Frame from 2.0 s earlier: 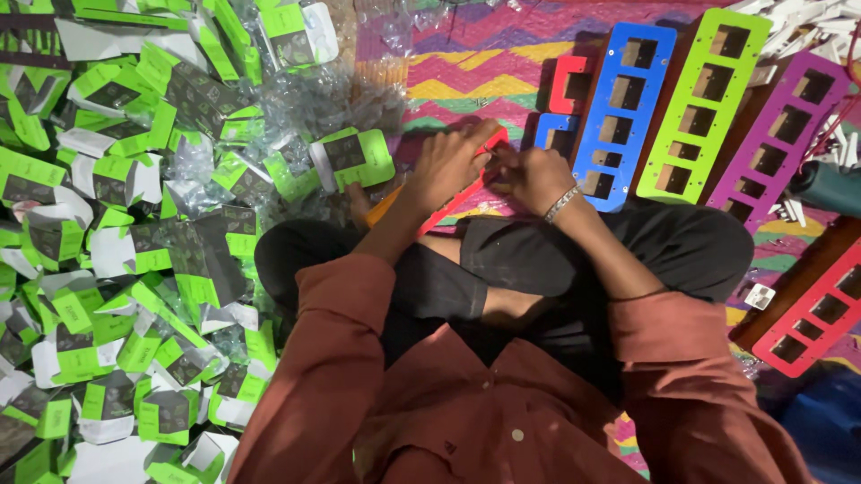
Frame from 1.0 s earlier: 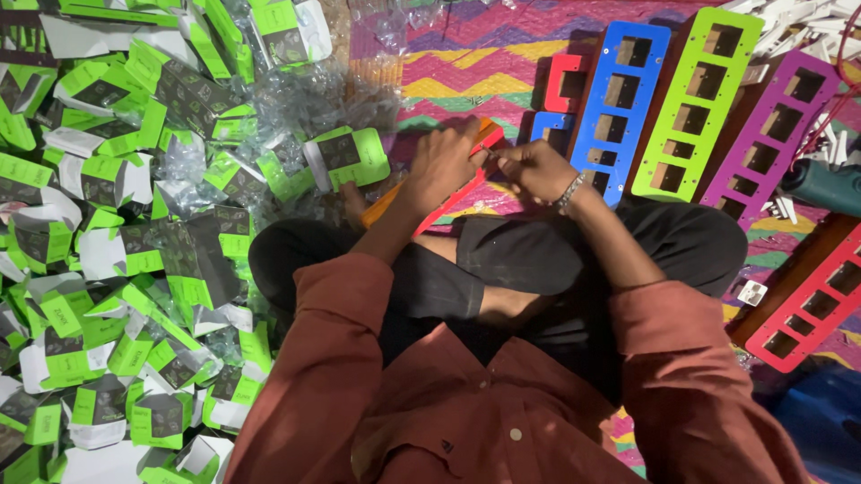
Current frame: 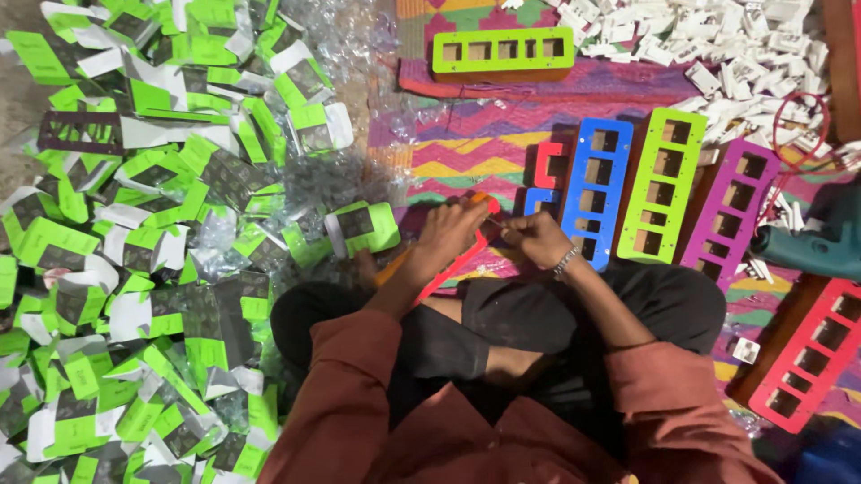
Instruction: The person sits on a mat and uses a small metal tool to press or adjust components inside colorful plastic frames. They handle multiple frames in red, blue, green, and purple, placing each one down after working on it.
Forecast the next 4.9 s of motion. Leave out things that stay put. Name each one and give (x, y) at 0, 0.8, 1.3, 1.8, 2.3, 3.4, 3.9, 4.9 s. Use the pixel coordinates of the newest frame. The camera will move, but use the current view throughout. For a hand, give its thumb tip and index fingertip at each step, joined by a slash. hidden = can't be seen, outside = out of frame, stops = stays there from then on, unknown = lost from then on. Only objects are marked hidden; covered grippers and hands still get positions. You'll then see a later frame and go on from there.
right hand: (505, 233)/(499, 231) (502, 236)/(493, 222) (500, 232)/(489, 212) (520, 229)/(518, 224) (516, 230)/(516, 224) (514, 226)/(513, 223) (512, 228)/(518, 229) (510, 230)/(510, 228)

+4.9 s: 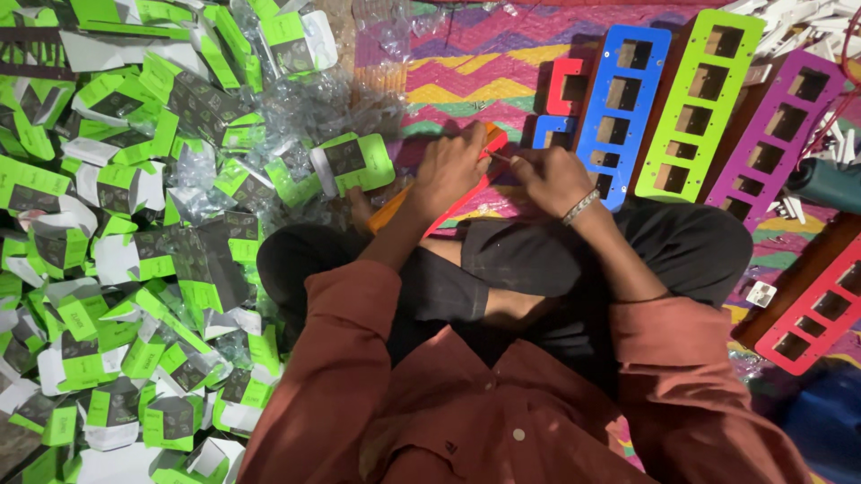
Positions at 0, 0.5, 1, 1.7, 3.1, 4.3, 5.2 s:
small screwdriver: (504, 159) (501, 158) (502, 158) (499, 157) (513, 138) stops
left hand: (488, 161)/(479, 127) (486, 161)/(479, 129) (486, 160)/(480, 131) (488, 162)/(480, 136) (452, 133)/(456, 126) (458, 125)/(457, 113) (463, 94)/(455, 66)
right hand: (515, 162)/(515, 159) (510, 163)/(513, 172) (506, 165)/(502, 172) (507, 185)/(505, 167) (518, 152)/(521, 136) (514, 153)/(520, 138) (518, 156)/(524, 143)

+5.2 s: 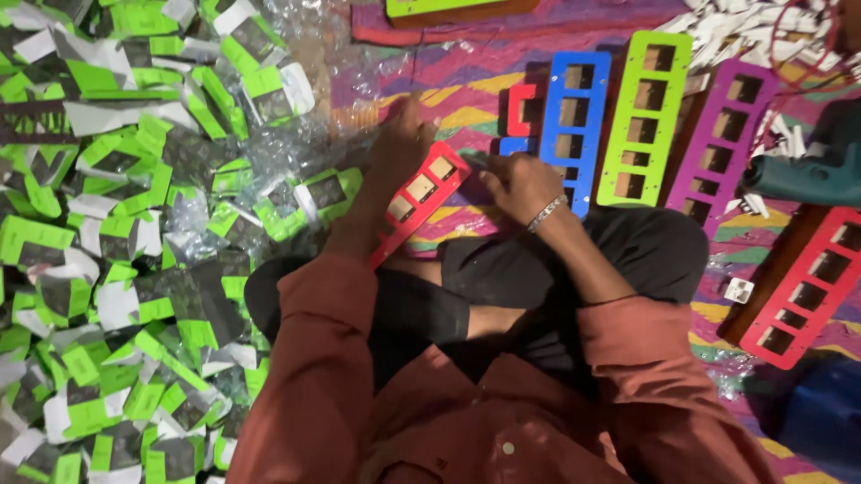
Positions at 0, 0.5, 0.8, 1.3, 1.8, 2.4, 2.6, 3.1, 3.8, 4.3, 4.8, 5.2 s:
red-faced wooden switch box: (414, 203) (406, 202) (429, 183) (412, 149) (419, 150) (425, 146) (425, 148) (428, 147) (432, 146) (430, 147) (429, 147) (418, 149)
small screwdriver: (476, 165) (474, 186) (473, 158) (458, 216) (456, 212) (449, 185) (450, 185) (449, 187) (437, 184) (440, 184) (441, 187) (473, 174)
left hand: (430, 125)/(421, 100) (392, 249)/(386, 200) (419, 204)/(388, 146) (419, 167)/(401, 161) (427, 173)/(402, 168) (417, 167)/(406, 166) (404, 164)/(408, 163) (407, 165)/(410, 161) (425, 166)/(425, 166) (425, 165)/(426, 163) (423, 167)/(426, 168) (426, 174)/(406, 157)
right hand: (485, 177)/(489, 165) (487, 199)/(482, 181) (486, 170)/(488, 158) (474, 232)/(470, 216) (470, 226)/(464, 208) (445, 194)/(461, 203) (445, 194)/(458, 202) (451, 200)/(459, 198) (433, 194)/(442, 211) (433, 194)/(439, 211) (432, 197)/(438, 211) (460, 173)/(460, 170)

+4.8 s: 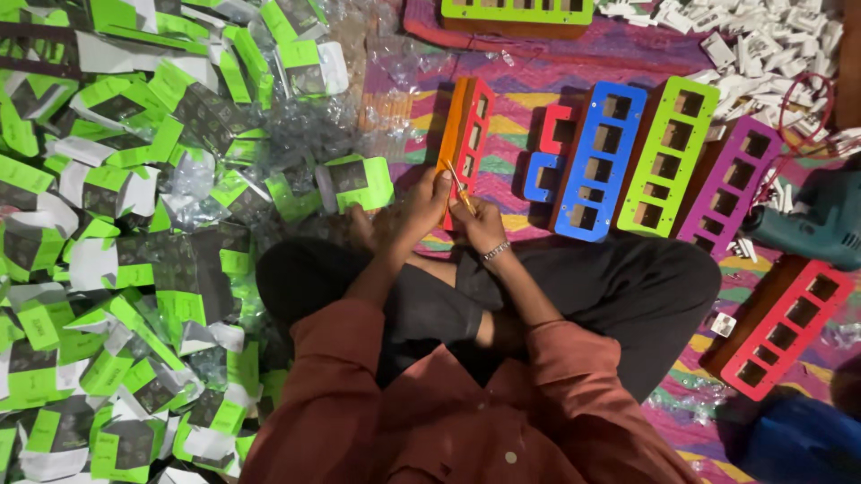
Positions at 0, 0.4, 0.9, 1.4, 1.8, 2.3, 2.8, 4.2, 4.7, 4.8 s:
red-faced wooden switch box: (464, 151) (452, 151) (540, 139) (697, 147) (695, 135) (657, 131) (657, 123) stops
green-faced wooden switch box: (517, 9) (517, 9) (517, 9) (517, 9) (517, 9) (517, 9) outside (448, 186) stops
small screwdriver: (461, 192) (496, 185) (638, 179) (739, 204) (754, 204) (760, 203) (757, 198) (668, 181) (521, 196) (526, 195)
left hand: (449, 170)/(448, 172) (450, 177)/(430, 157) (521, 174)/(516, 168) (679, 167)/(668, 158) (662, 154)/(659, 143) (628, 127)/(633, 111) (559, 27)/outside (467, 204)/(450, 150) (480, 193)/(449, 150) (484, 192)/(451, 146)
right hand: (451, 201)/(455, 216) (484, 182)/(483, 178) (619, 174)/(613, 172) (729, 200)/(713, 197) (739, 205)/(724, 197) (747, 203)/(732, 197) (741, 200)/(726, 203) (656, 194)/(668, 180) (523, 204)/(526, 192) (518, 202)/(535, 210)

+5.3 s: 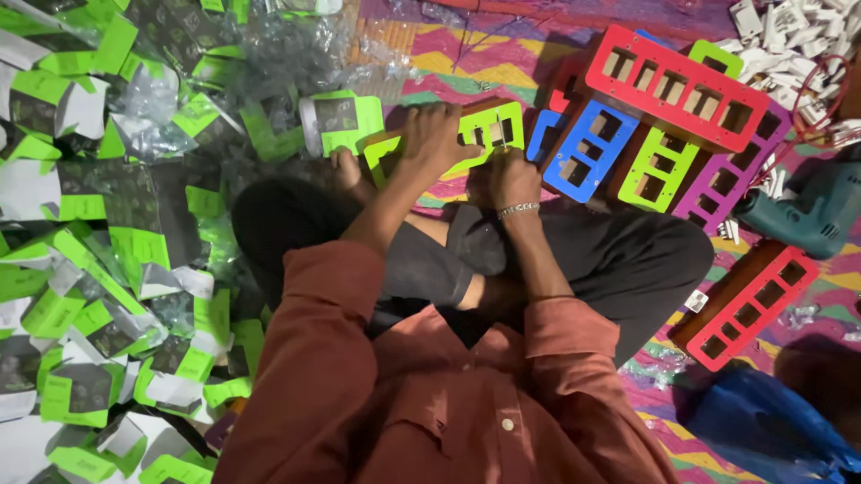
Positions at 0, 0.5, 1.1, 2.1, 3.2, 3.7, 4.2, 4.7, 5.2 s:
green-faced wooden switch box: (445, 142) (444, 143) (443, 142) (410, 145) stops
small screwdriver: (503, 138) (499, 141) (500, 134) (473, 137) (475, 139) (477, 143) (476, 144) (476, 147) (487, 151)
left hand: (484, 153)/(458, 103) (481, 152)/(456, 102) (478, 146)/(456, 103) (443, 140)/(448, 99) (445, 140)/(448, 101) (446, 144)/(451, 105) (446, 146)/(450, 109) (455, 147)/(445, 103) (461, 147)/(454, 107)
right hand: (499, 147)/(508, 156) (496, 148)/(504, 147) (494, 144)/(501, 148) (479, 151)/(481, 133) (479, 155)/(484, 138) (482, 161)/(485, 145) (483, 165)/(484, 149) (480, 155)/(475, 159) (483, 168)/(479, 149)

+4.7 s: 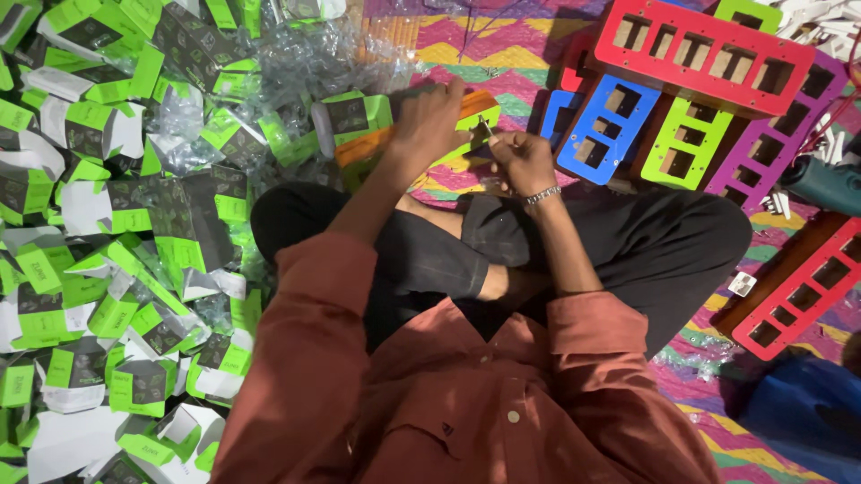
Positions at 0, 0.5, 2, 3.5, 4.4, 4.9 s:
green-faced wooden switch box: (418, 138) (416, 141) (419, 207) (360, 197) (370, 199) (357, 190)
small screwdriver: (490, 134) (501, 138) (558, 96) (507, 178) (509, 183) (499, 183)
left hand: (468, 136)/(454, 92) (474, 136)/(465, 95) (540, 203)/(525, 159) (476, 197)/(465, 118) (485, 189)/(467, 114) (465, 184)/(454, 135)
right hand: (494, 142)/(490, 147) (498, 155)/(493, 136) (570, 110)/(556, 99) (538, 217)/(529, 190) (537, 227)/(532, 198) (531, 220)/(523, 191)

